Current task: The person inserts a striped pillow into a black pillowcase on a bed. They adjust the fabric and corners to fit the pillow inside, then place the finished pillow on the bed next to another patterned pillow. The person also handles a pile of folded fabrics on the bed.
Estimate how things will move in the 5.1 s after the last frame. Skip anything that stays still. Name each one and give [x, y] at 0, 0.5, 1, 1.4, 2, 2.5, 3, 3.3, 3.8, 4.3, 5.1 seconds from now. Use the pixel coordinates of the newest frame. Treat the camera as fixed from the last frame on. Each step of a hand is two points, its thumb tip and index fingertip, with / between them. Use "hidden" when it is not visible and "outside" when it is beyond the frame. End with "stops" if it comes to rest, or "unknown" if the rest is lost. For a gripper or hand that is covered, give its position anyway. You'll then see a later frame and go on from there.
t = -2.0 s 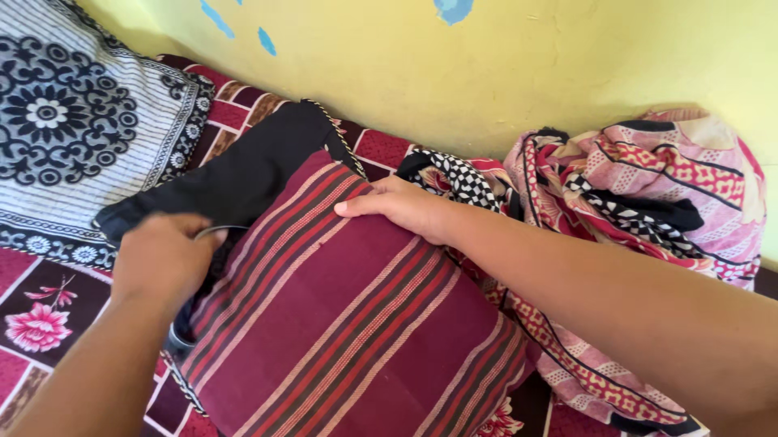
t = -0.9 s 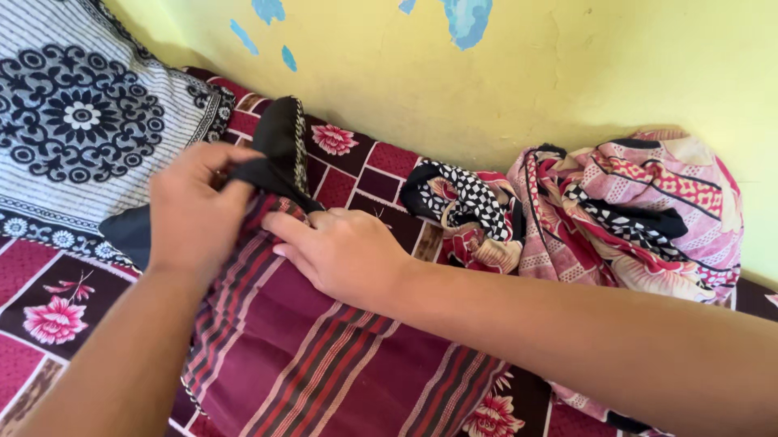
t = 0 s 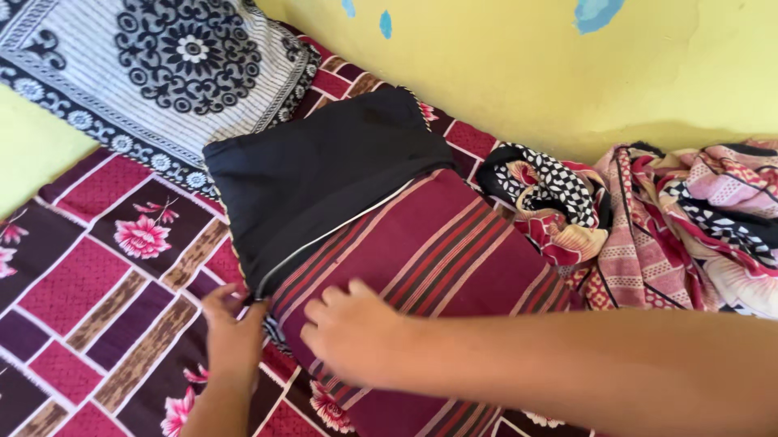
maroon striped pillow: [419, 285] [381, 284] [396, 284] [429, 257] [413, 258] [334, 300] [391, 309] [416, 279] [361, 255] [387, 215] [380, 272]
black pillowcase with mandala front: [316, 176] [301, 163] [325, 156] [332, 147] [333, 124] [324, 105] [332, 188] [344, 196] [331, 165] [333, 165] [334, 186]
left hand: [261, 300]/[241, 292] [251, 287]/[257, 288] [270, 292]/[253, 277] [404, 201]/[405, 160] [363, 134]/[351, 100] [344, 142]/[346, 130] [347, 290]/[350, 262] [268, 303]/[247, 289] [231, 263]/[233, 235] [231, 296]/[251, 287] [324, 293]/[325, 296]
right hand: [338, 373]/[319, 337] [296, 291]/[254, 259] [382, 217]/[398, 188] [463, 203]/[469, 203] [425, 235]/[416, 157] [325, 255]/[310, 203] [423, 227]/[428, 204] [392, 376]/[335, 322] [341, 294]/[288, 253] [320, 242]/[283, 212] [394, 241]/[371, 226]

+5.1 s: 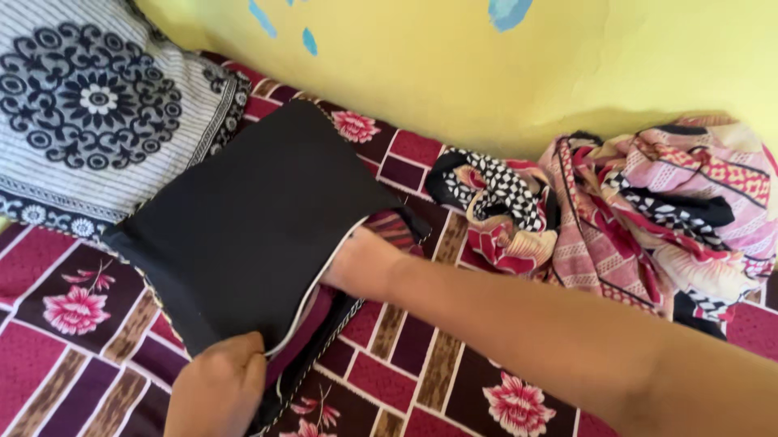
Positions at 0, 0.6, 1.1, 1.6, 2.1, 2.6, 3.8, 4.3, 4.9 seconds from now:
maroon striped pillow: [319, 310] [314, 304] [358, 235] [278, 285] [368, 237] [357, 295] [302, 331] [289, 324] [353, 223]
black pillowcase with mandala front: [255, 231] [254, 229] [257, 211] [261, 206] [268, 204] [278, 227] [282, 239] [264, 237] [264, 208]
left hand: [256, 345]/[259, 347] [385, 265]/[397, 231] [360, 254]/[368, 237] [348, 234]/[361, 210] [367, 249]/[368, 213] [322, 311]/[316, 310] [266, 366]/[261, 364] [341, 375]/[312, 331] [239, 316]/[234, 310]
right hand: [330, 275]/[303, 264] [406, 265]/[400, 228] [388, 283]/[382, 232] [389, 266]/[402, 256] [426, 275]/[418, 251] [403, 295]/[390, 289] [387, 243]/[369, 236] [315, 297]/[310, 290] [312, 334]/[277, 279]

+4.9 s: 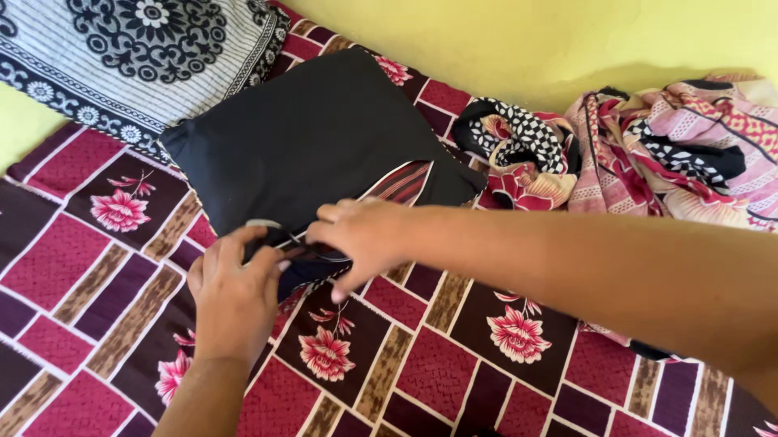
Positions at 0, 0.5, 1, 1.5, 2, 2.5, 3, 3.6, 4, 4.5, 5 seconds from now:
maroon striped pillow: [395, 188] [374, 223] [358, 229] [370, 248] [373, 228] [420, 227] [391, 226] [346, 249] hidden hidden hidden
black pillowcase with mandala front: [310, 164] [305, 187] [304, 188] [311, 200] [313, 194] [328, 200] [316, 207] [319, 199] [309, 205] stops
left hand: [279, 267]/[274, 261] [282, 251]/[275, 241] [304, 265]/[288, 220] [311, 286]/[325, 217] [322, 280]/[317, 227] [315, 283]/[309, 294] [249, 279]/[252, 276] [301, 325]/[272, 273] [264, 306]/[258, 305] [267, 302]/[257, 287] [311, 268]/[295, 258]
right hand: [345, 293]/[314, 237] [334, 278]/[313, 265] [324, 303]/[313, 296] [352, 352]/[357, 338] [353, 290]/[349, 274] [322, 265]/[332, 255] [431, 251]/[422, 227] [424, 230]/[421, 212] [420, 221]/[426, 195] [413, 196]/[420, 186] [412, 203]/[421, 194]

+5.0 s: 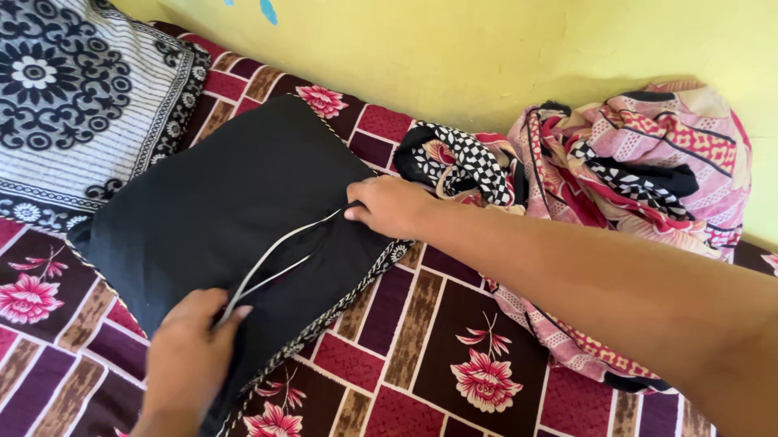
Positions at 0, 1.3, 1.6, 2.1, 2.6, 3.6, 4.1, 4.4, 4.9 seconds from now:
maroon striped pillow: hidden [302, 299] [288, 323] [311, 303] [316, 302] [299, 294] [310, 284] [290, 294] hidden
black pillowcase with mandala front: [237, 237] [251, 255] [256, 257] [253, 246] [252, 241] [249, 249] [240, 246] [249, 244] [255, 251]
left hand: [244, 304]/[225, 295] [236, 377]/[228, 357] [220, 374]/[222, 360] [282, 351]/[262, 323] [301, 366]/[296, 351] [260, 336]/[266, 316] [254, 352]/[273, 328] [307, 340]/[295, 345] [216, 340]/[214, 336]
right hand: [347, 218]/[357, 206] [358, 233]/[379, 226] [371, 242]/[380, 234] [367, 257]/[330, 245] [375, 293]/[362, 273] [352, 246]/[345, 245] [369, 281]/[364, 270] [350, 268]/[354, 263] [332, 245]/[338, 238]

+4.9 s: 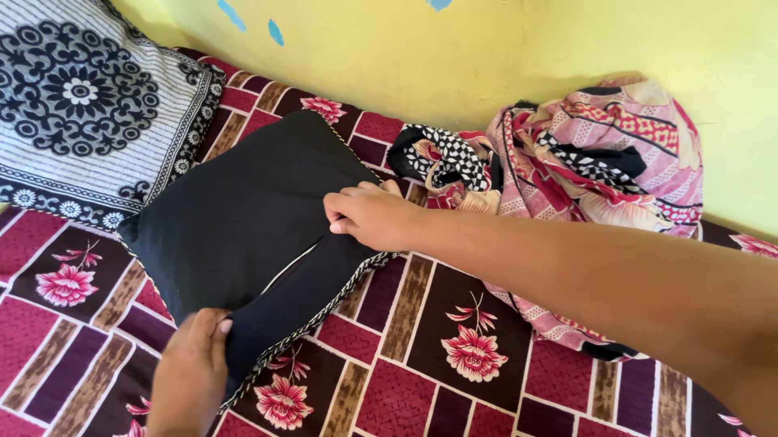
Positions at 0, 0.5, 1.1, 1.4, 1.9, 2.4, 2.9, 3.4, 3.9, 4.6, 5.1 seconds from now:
black pillowcase with mandala front: [261, 237] [239, 253] [238, 256] [246, 261] [216, 198] [266, 157] [287, 142] [239, 170] [231, 246] [233, 240] [8, 262]
left hand: [227, 319]/[225, 316] [267, 343]/[239, 350] [219, 362]/[189, 377] [203, 356]/[210, 362] [197, 230]/[205, 233] [240, 144]/[254, 166] [256, 250]/[267, 266] [181, 288]/[184, 282] [178, 359]/[188, 367] [198, 301]/[200, 303] [4, 379]/outside
right hand: [333, 231]/[338, 224] [329, 225]/[336, 222] [329, 237]/[332, 226] [348, 233]/[335, 216] [265, 170]/[286, 162] [283, 238]/[284, 112] [276, 104]/[286, 70] [345, 108]/[333, 104] [349, 222]/[365, 196] [329, 257]/[360, 210] [202, 258]/[198, 182]

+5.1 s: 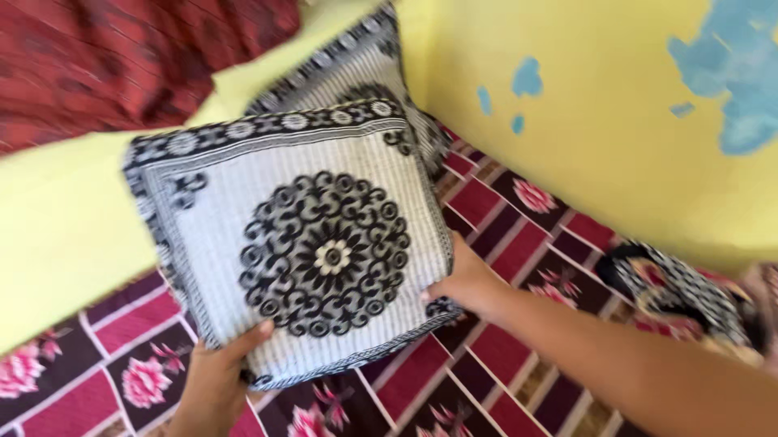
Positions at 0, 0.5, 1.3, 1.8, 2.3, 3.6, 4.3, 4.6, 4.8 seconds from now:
black pillowcase with mandala front: [310, 249] [167, 279] [185, 280] [185, 280] [185, 280] [182, 274] [197, 281] [231, 282] [231, 282]
black and white mandala pillow: [359, 85] [359, 85] [344, 162] [339, 153] [344, 148] [344, 166] stops
left hand: [267, 330]/[256, 303] [164, 366]/[82, 353] [320, 257]/[280, 264] [319, 207]/[281, 232] [297, 207]/[258, 219] [132, 333]/[124, 332] [292, 338]/[278, 283] [321, 316]/[296, 266] [369, 313]/[347, 282]
right hand: [422, 297]/[431, 234] [308, 332]/[283, 273] [364, 332]/[362, 277] [355, 341]/[366, 268] [333, 299]/[354, 251] [278, 302]/[329, 241] [324, 368]/[305, 309] [351, 340]/[355, 290] [371, 319]/[373, 283]

